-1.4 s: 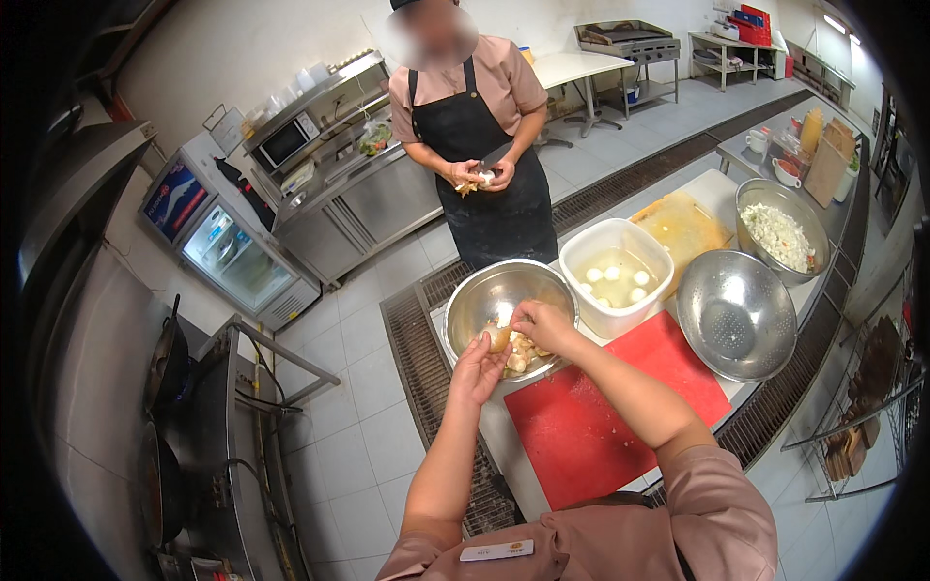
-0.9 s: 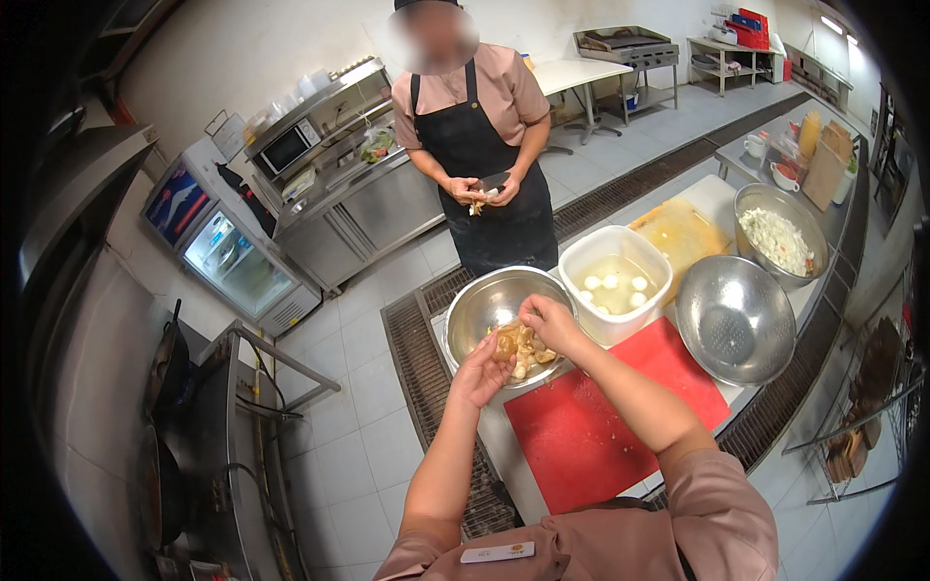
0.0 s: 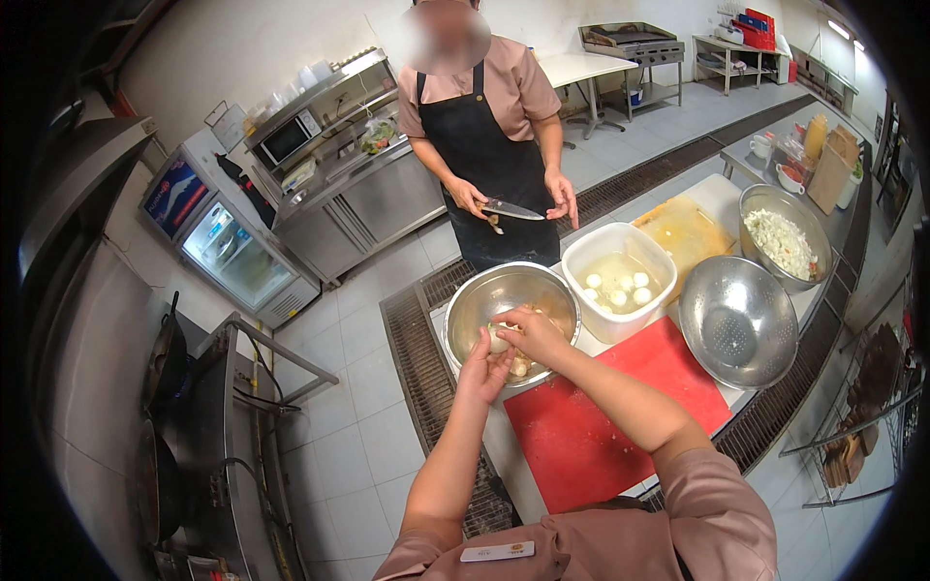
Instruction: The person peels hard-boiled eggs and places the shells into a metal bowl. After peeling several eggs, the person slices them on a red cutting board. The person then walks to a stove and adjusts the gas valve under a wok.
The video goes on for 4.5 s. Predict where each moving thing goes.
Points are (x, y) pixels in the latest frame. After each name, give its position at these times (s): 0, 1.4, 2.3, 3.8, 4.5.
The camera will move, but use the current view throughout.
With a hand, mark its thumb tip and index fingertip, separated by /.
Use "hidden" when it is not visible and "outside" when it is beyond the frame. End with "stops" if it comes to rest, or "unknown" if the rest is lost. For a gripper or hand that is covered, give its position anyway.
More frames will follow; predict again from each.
large kitchen knife: hidden (631, 399) (628, 400) (619, 435) (601, 410)
left hand: (481, 330)/(494, 331) (505, 359)/(508, 347) (518, 363)/(505, 355) (605, 434)/(601, 423) (604, 429)/(601, 420)
right hand: (501, 334)/(499, 321) (616, 312)/(614, 314) (660, 440)/(668, 423) (650, 486)/(655, 482) (640, 460)/(639, 453)

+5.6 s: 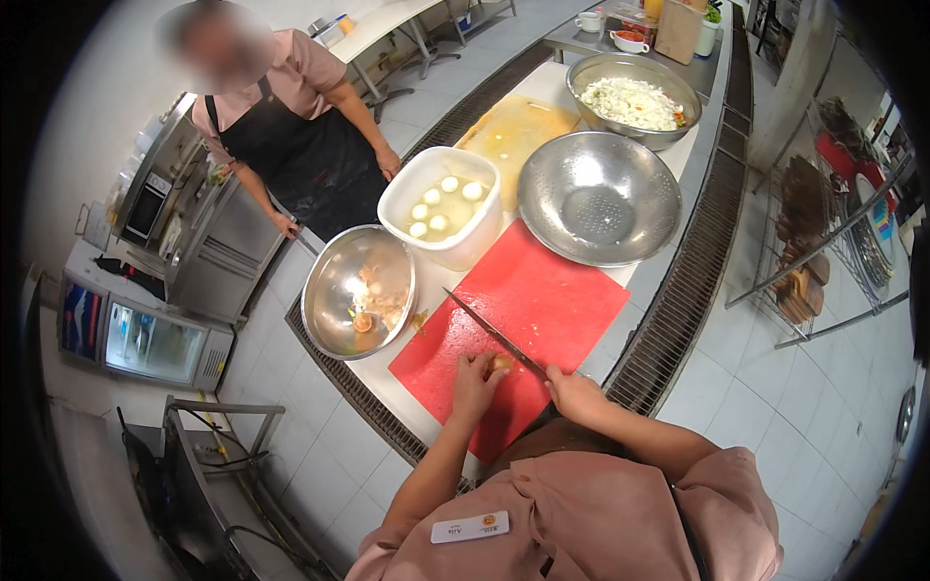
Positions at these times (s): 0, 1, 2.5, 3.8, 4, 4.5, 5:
small onion: (500, 363) (497, 364) (367, 307) (350, 318) (354, 313) (353, 317) (352, 325)
large kitchen knife: (506, 343) (486, 339) hidden hidden hidden (508, 307) (508, 307)
left hand: (505, 371)/(493, 355) (500, 372)/(489, 360) (359, 317)/(357, 301) (352, 317)/(350, 304) (346, 316)/(347, 304) (337, 317)/(343, 304) (335, 323)/(347, 318)
right hand: (549, 384)/(555, 379) (532, 375)/(529, 365) (372, 276)/(372, 279) (358, 311)/(346, 297) (359, 290)/(357, 281) (353, 303)/(361, 299) (373, 259)/(376, 260)

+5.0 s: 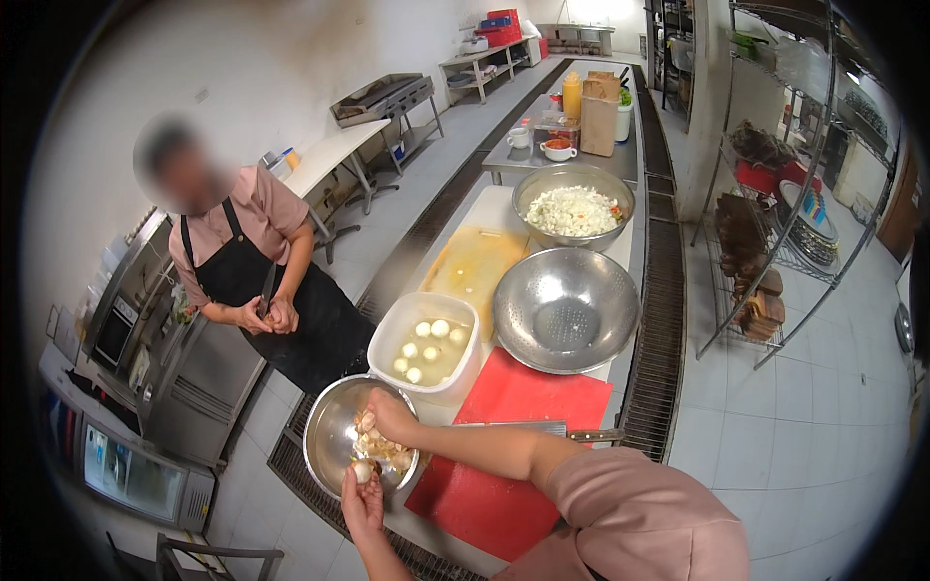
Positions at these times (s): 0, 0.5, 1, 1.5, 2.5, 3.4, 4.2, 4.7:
left hand: (345, 470)/(354, 464) (346, 464)/(353, 463) (356, 460)/(358, 459) (353, 457)/(359, 453) (349, 451)/(349, 445) (346, 454)/(352, 451) (364, 453)/(362, 450) (356, 454)/(353, 443)
right hand: (371, 407)/(373, 407) (361, 464)/(359, 457) (363, 460)/(361, 453) (370, 439)/(368, 430) (365, 457)/(357, 445) (365, 454)/(366, 448) (371, 448)/(365, 441) (363, 436)/(357, 429)

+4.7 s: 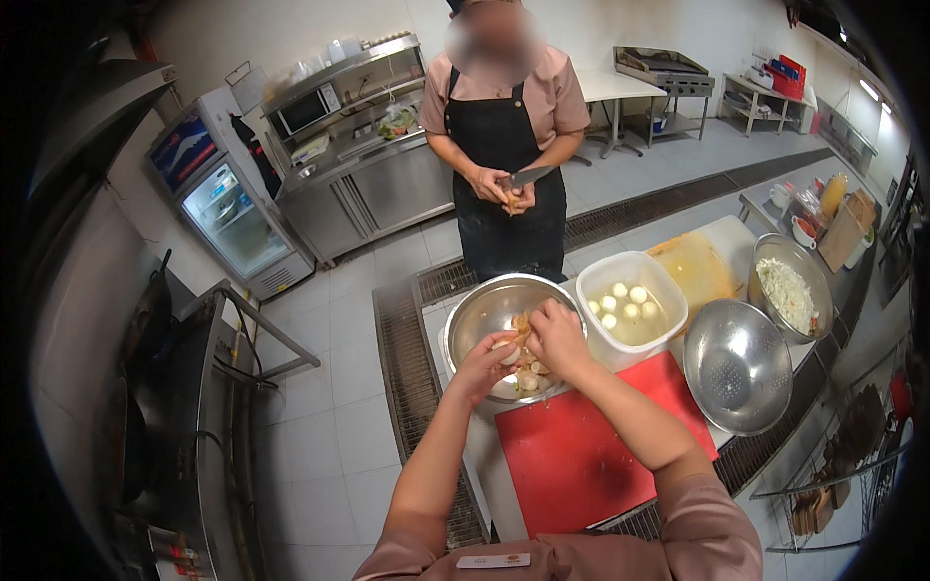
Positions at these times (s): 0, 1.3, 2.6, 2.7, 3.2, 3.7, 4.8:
small onion: (507, 352) (542, 416) hidden hidden hidden hidden hidden
small sprouted onion: hidden (502, 361) hidden hidden (579, 398) (590, 448) (594, 447)
large kitchen knife: (676, 397) (676, 397) (636, 422) (637, 423) (650, 438) (651, 460) (641, 444)
left hand: (512, 347)/(514, 335) (550, 429)/(541, 403) (500, 362)/(490, 345) (507, 352)/(498, 345) (579, 404)/(574, 383) (592, 457)/(586, 442) (591, 459)/(588, 443)
right hand: (533, 336)/(533, 327) (569, 411)/(566, 403) (657, 481)/(668, 453) (658, 483)/(666, 458) (650, 486)/(658, 478) (634, 511)/(642, 508) (618, 487)/(624, 485)

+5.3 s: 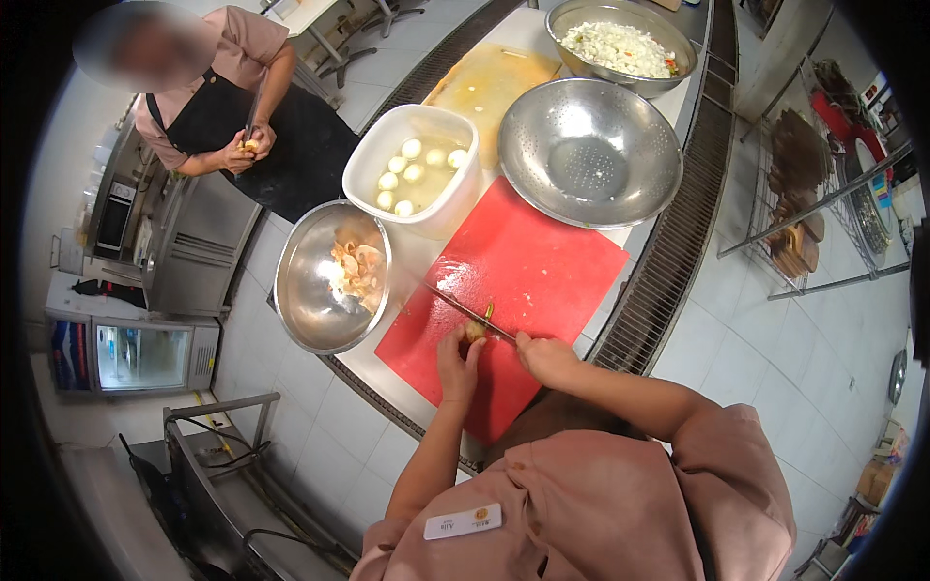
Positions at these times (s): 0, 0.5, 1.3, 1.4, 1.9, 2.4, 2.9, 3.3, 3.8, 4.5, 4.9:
small sprouted onion: (475, 331) (475, 327) (473, 328) (474, 327) (469, 330) (433, 324) (335, 317) (319, 320) (314, 323) (319, 319) (310, 322)
large kitchen knife: (482, 321) (496, 311) (473, 319) (470, 318) (475, 302) (365, 355) stops
left hand: (483, 342)/(464, 329) (477, 341)/(466, 319) (485, 331)/(467, 328) (486, 330)/(469, 327) (478, 332)/(466, 324) (446, 330)/(425, 313) (339, 315)/(334, 303) (305, 322)/(316, 301) (306, 319)/(317, 310) (307, 315)/(322, 298) (297, 316)/(310, 299)
right hand: (523, 351)/(527, 346) (545, 348)/(553, 343) (531, 360)/(536, 355) (530, 356)/(532, 350) (535, 332)/(538, 324) (447, 320)/(441, 303) (358, 289)/(355, 291) (334, 265)/(322, 249) (326, 316)/(317, 305) (330, 264)/(334, 256) (340, 233)/(341, 227)

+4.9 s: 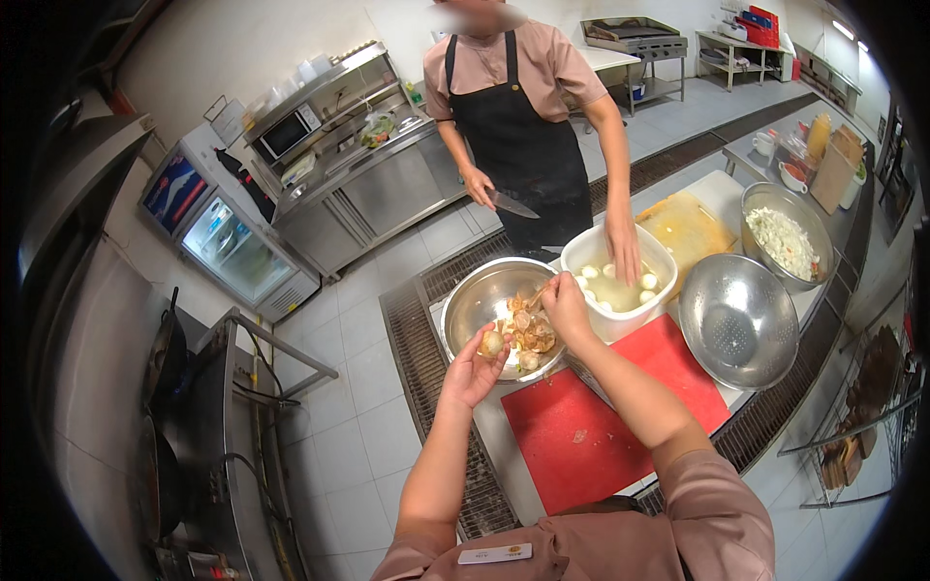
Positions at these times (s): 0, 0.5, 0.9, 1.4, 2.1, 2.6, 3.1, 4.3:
right hand: (547, 290)/(549, 286) (501, 343)/(503, 333) (509, 331)/(511, 322) (537, 311)/(533, 304) (505, 337)/(505, 328) (516, 327)/(516, 317) (509, 336)/(511, 325) (509, 334)/(511, 325)

